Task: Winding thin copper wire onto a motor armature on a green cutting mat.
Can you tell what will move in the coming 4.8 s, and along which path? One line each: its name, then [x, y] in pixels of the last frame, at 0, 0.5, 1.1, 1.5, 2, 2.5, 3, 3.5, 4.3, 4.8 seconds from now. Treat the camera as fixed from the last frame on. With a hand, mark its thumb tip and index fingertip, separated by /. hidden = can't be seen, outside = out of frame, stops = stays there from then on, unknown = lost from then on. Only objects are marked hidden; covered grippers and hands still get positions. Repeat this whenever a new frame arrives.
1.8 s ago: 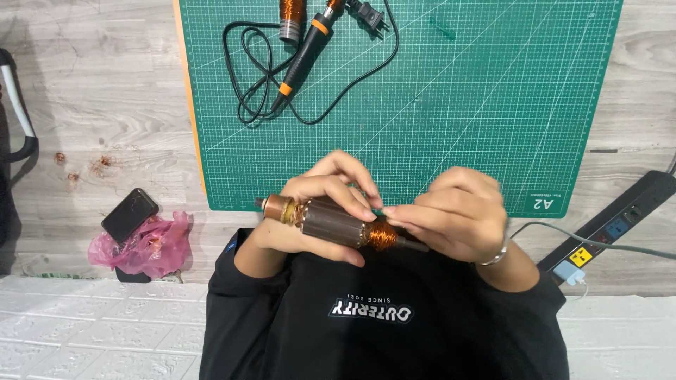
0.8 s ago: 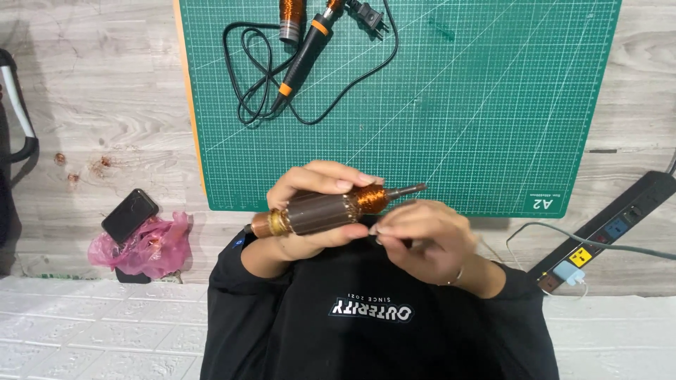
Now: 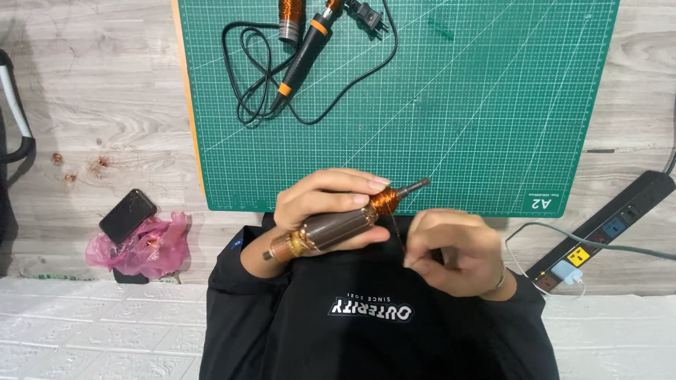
motor armature with copper wire windings: [337, 225] [337, 222] [345, 230] [350, 211] [326, 176] [339, 183] [345, 188] [332, 192] [343, 218] [345, 229]
left hand: [388, 235]/[369, 204] [371, 264]/[369, 219] [377, 267]/[380, 224] [391, 226]/[375, 189] [368, 192]/[351, 156] [373, 212]/[369, 174] [384, 211]/[373, 173] [376, 213]/[361, 173] [374, 254]/[376, 213] [378, 264]/[379, 219]
right hand: [407, 255]/[409, 255] [394, 207]/[395, 205] [408, 221]/[409, 217] [406, 208]/[412, 197] [382, 190]/[380, 185] [401, 162]/[400, 159] [402, 164]/[424, 170] [390, 203]/[394, 203] [399, 204]/[403, 199] [407, 224]/[399, 202]

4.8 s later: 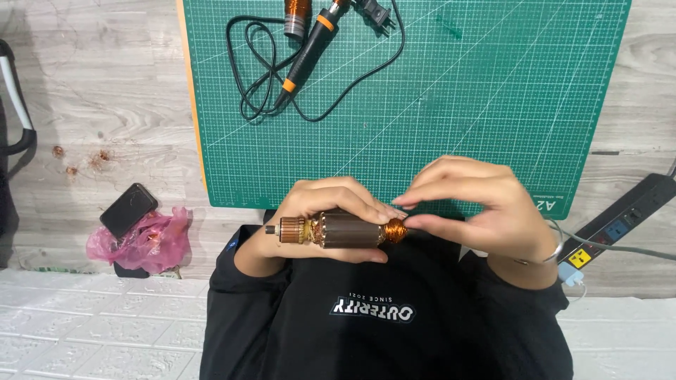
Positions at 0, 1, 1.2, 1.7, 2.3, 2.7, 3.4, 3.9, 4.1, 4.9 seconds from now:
motor armature with copper wire windings: [349, 230] [345, 224] [346, 225] [339, 230] [335, 236] [344, 237] [337, 234] [333, 235] [332, 235] [340, 238]
left hand: [382, 266]/[383, 221] [383, 252]/[376, 214] [386, 250]/[375, 212] [382, 261]/[371, 219] [382, 254]/[368, 220] [379, 275]/[379, 233] [386, 243]/[363, 213] [384, 249]/[357, 215] [383, 246]/[358, 215] [373, 281]/[374, 234]
right hand: [411, 226]/[404, 204] [409, 267]/[410, 214] [394, 244]/[409, 212] [421, 203]/[420, 200] [398, 211]/[398, 215] [404, 161]/[403, 161] [403, 248]/[423, 219] [400, 221]/[402, 214] [387, 234]/[395, 234] [409, 213]/[404, 205]

